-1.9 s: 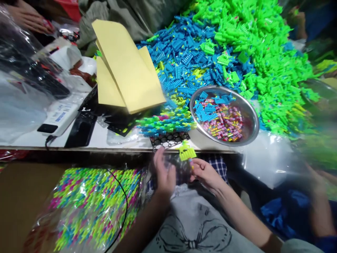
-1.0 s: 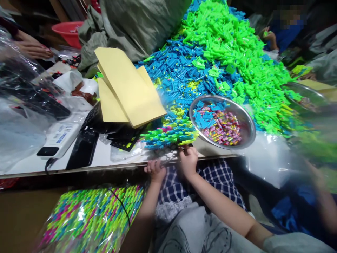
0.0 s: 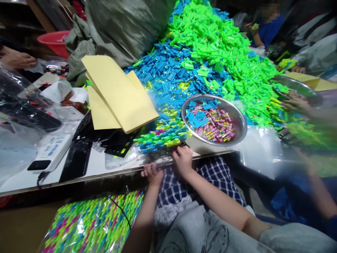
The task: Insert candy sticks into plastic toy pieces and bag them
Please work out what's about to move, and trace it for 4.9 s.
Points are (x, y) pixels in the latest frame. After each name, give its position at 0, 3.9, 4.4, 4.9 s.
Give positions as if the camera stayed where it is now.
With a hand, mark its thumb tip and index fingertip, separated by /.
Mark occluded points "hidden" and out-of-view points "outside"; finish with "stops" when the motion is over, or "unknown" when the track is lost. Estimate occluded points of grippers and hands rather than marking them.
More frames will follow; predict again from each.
yellow plastic toy piece: (173, 143) hidden hidden (188, 134)
green plastic toy piece: hidden (193, 155) (197, 174) (191, 181)
pink wrapped candy stick: hidden (208, 156) (211, 168) (214, 178)
black perforated rack: (163, 156) (169, 151) stops
left hand: (156, 168)/(154, 165) (192, 150)/(188, 142) (190, 163)/(187, 164) (195, 178)/(187, 180)
right hand: (174, 151)/(173, 153) (201, 164)/(194, 151) (211, 177)/(207, 163) (211, 181)/(207, 176)

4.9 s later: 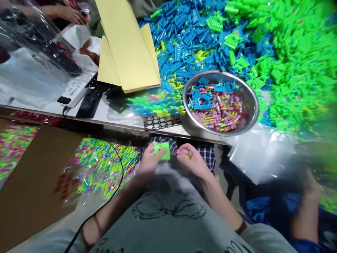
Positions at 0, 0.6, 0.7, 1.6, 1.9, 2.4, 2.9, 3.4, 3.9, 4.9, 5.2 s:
green plastic toy piece: (162, 150) (173, 156) (174, 155) (169, 156) (166, 154) (159, 148) (175, 127) (177, 132) (164, 128) (165, 127) (163, 125)
pink wrapped candy stick: (183, 155) (182, 158) (183, 158) (182, 158) (177, 155) (169, 151) (176, 140) hidden hidden hidden hidden
black perforated rack: (162, 122) (162, 122) (162, 122) (162, 122) (162, 122) (162, 122) (162, 122) (163, 127) (161, 130) (159, 130) (159, 129)
left hand: (165, 148)/(161, 148) (176, 152)/(173, 153) (177, 152)/(174, 153) (174, 153)/(170, 155) (171, 151)/(166, 150) (159, 143)/(158, 144) (144, 135)/(141, 126) (152, 138)/(147, 132) stops
right hand: (177, 156)/(178, 151) (181, 158)/(179, 159) (183, 158)/(180, 159) (177, 157)/(175, 161) (173, 156)/(170, 159) (167, 154)/(166, 151) (178, 138)/(173, 140) (165, 132)/(168, 130) (158, 128)/(161, 127) (160, 127)/(162, 134) (160, 127)/(161, 131)

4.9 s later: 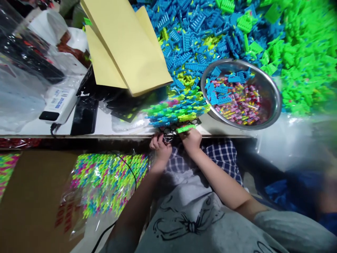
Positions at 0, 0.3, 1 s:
green plastic toy piece: (185, 129) (183, 127) (179, 122)

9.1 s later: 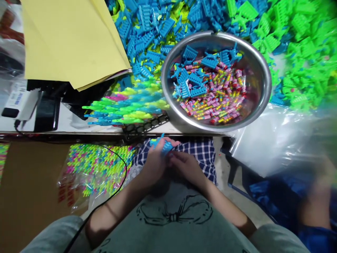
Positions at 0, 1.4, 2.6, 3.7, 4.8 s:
blue plastic toy piece: (164, 145) (165, 154) (150, 147) (147, 133) (140, 138)
pink wrapped candy stick: hidden (177, 166) (161, 161) hidden hidden
black perforated rack: (146, 126) (146, 126) (146, 126) (139, 143) (141, 148)
left hand: (165, 138)/(169, 143) (166, 144)/(172, 146) (152, 154)/(152, 152) (128, 155)/(131, 147) (132, 158)/(135, 149)
right hand: (171, 160)/(166, 158) (169, 167)/(165, 164) (159, 153)/(158, 166) (137, 140)/(140, 145) (135, 145)/(139, 144)

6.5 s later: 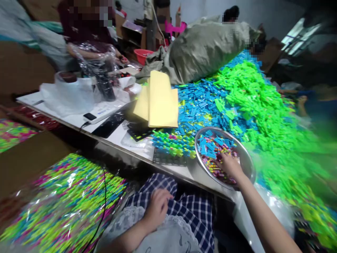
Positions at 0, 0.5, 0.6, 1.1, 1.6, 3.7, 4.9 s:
blue plastic toy piece: hidden hidden hidden (208, 143) (191, 171) (182, 192) (195, 197)
pink wrapped candy stick: hidden hidden hidden hidden hidden (198, 198) (213, 200)
left hand: (164, 200)/(173, 197) (167, 205)/(174, 206) (165, 204)/(173, 205) (166, 200)/(173, 202) (170, 185)/(179, 203) (184, 189)/(182, 195) (198, 195)/(197, 208)
right hand: (217, 160)/(219, 156) (208, 164)/(212, 167) (209, 160)/(213, 166) (207, 145)/(208, 148) (197, 173)/(196, 171) (199, 198)/(195, 195) (213, 200)/(209, 197)

